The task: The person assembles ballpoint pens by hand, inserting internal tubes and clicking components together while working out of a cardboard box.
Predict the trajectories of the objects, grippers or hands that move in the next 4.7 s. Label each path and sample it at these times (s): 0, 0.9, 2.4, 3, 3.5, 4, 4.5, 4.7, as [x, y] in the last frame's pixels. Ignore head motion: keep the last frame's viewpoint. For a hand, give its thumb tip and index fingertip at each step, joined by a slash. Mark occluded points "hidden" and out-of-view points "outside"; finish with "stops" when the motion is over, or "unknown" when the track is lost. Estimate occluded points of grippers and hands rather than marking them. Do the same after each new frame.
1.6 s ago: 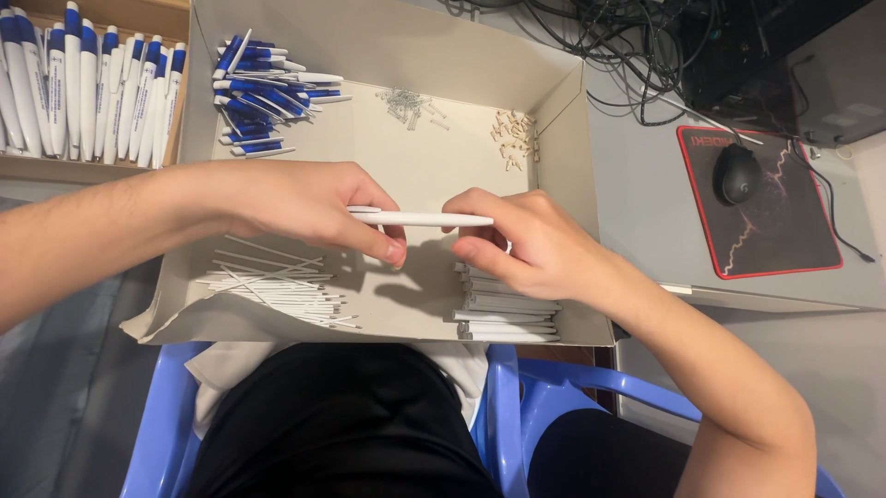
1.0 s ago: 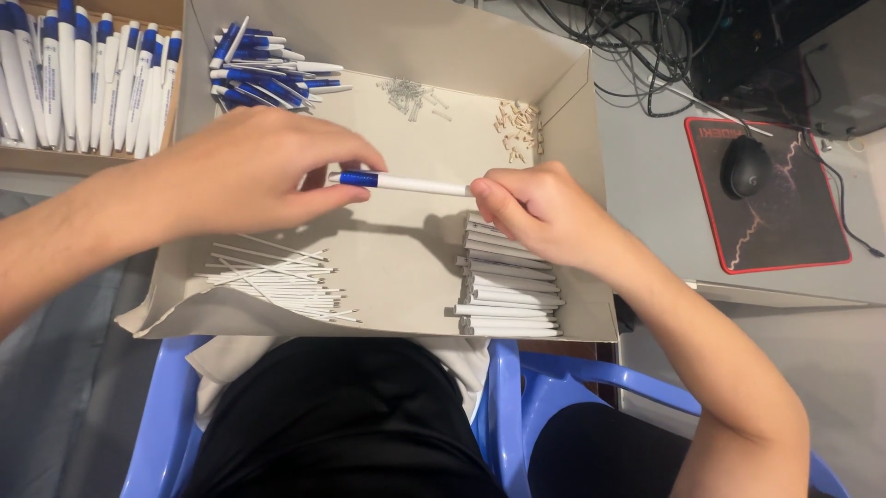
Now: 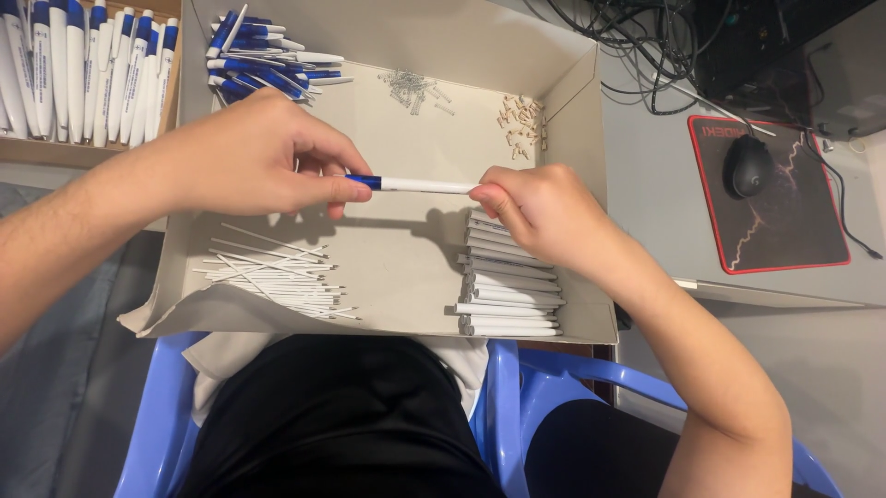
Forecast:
white pen barrel: [431, 185] [432, 180] [458, 183] stops
blue pen top with white clip: [363, 181] [364, 173] [387, 176] [385, 174] stops
left hand: [362, 198]/[363, 208] [363, 196]/[372, 169] [376, 187]/[385, 181] [376, 184]/[384, 178] [378, 190]/[391, 166] stops
right hand: [480, 188]/[495, 216] [482, 187]/[498, 211] [507, 194]/[516, 193] [512, 187]/[512, 197] [507, 188]/[515, 189] [505, 193]/[512, 188] [505, 189]/[510, 191] [505, 193]/[517, 185]

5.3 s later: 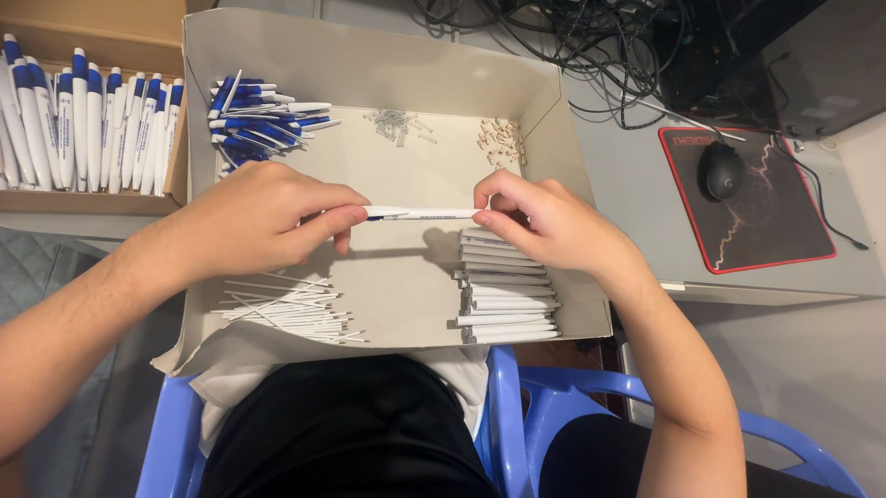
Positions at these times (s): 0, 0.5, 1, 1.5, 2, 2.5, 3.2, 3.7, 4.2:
right hand: [481, 216]/[487, 214] [480, 220]/[474, 223] [478, 227]/[487, 220] [480, 227]/[476, 232] [478, 239]/[485, 224] [478, 236]/[471, 234] [475, 239]/[464, 235] [476, 236]/[473, 229] [475, 230]/[480, 221]

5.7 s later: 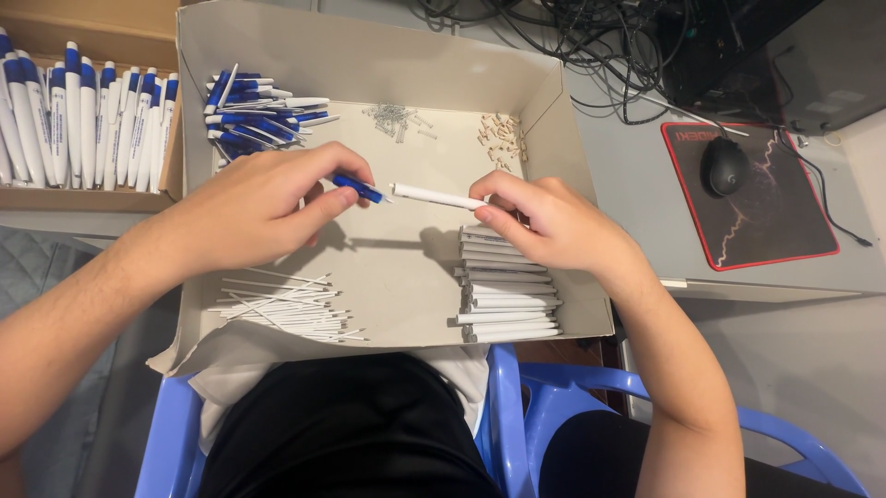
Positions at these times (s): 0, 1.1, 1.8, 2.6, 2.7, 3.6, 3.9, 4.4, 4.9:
white pen barrel: [442, 198] [559, 86] [555, 100] [504, 117] [499, 119] [441, 215] [441, 219] stops
blue pen top with white clip: [359, 188] [451, 82] [502, 101] [237, 78] hidden hidden hidden hidden hidden
left hand: [348, 193]/[366, 189] [453, 87]/[454, 82] [484, 102]/[498, 108] [232, 79]/[221, 74] [235, 77]/[237, 61] [377, 207]/[386, 207] [377, 216]/[387, 216] [378, 224]/[385, 223] [379, 227]/[389, 225]
right hand: [482, 212]/[479, 207] [579, 133]/[563, 147] [576, 140]/[559, 153] [535, 152]/[523, 164] [530, 156]/[520, 167] [481, 222]/[479, 223] [480, 226]/[477, 227] stops

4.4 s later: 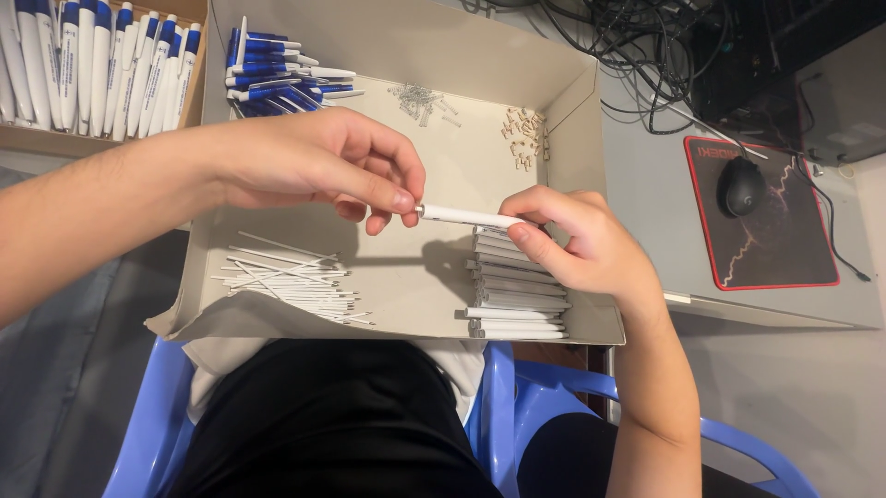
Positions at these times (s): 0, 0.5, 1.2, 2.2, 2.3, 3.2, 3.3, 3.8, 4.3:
white pen barrel: [471, 217] [468, 218] [467, 215] [463, 214] [463, 214] [469, 208] [474, 205] [499, 202] [510, 201]
thin white ink refill: hidden hidden hidden hidden hidden [421, 199] [425, 195] [389, 179] [382, 176]
left hand: [409, 211]/[415, 212] [409, 215]/[418, 214] [411, 212]/[414, 209] [396, 208]/[411, 204] [396, 208]/[414, 200] [373, 192]/[395, 180] [367, 183]/[382, 175] [318, 164]/[332, 156] [312, 159]/[318, 150]
right hand: [512, 226]/[504, 226] [508, 228]/[503, 229] [508, 227]/[503, 229] [508, 224]/[490, 227] [508, 225]/[491, 227] [514, 219]/[500, 220] [516, 219]/[512, 220] [542, 218]/[537, 222] [550, 218]/[544, 220]

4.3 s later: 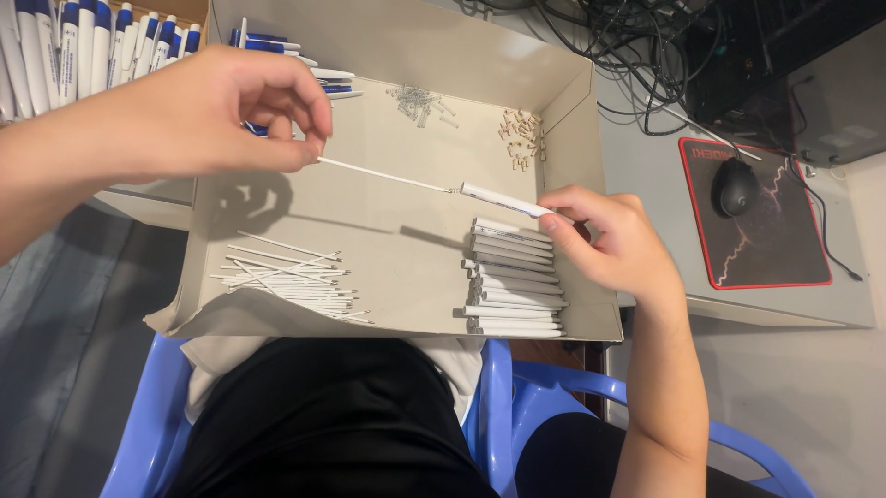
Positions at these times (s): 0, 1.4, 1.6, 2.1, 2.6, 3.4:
white pen barrel: [508, 201] [506, 201] [503, 202] [502, 170] [492, 187] [490, 191]
thin white ink refill: [382, 174] [309, 224] [305, 229] [313, 237] stops
small metal spring: [454, 188] [453, 185] [451, 187] [453, 150] [438, 170] [440, 177]
left hand: [312, 158]/[318, 149] [259, 206]/[261, 212] [245, 208]/[232, 221] [284, 197]/[287, 213] [422, 168]/[423, 159] [428, 176]/[437, 187]
right hand: [548, 217]/[541, 219] [544, 219]/[538, 221] [543, 220]/[538, 222] [541, 194]/[536, 196] [535, 206]/[531, 209] [534, 208]/[530, 212]

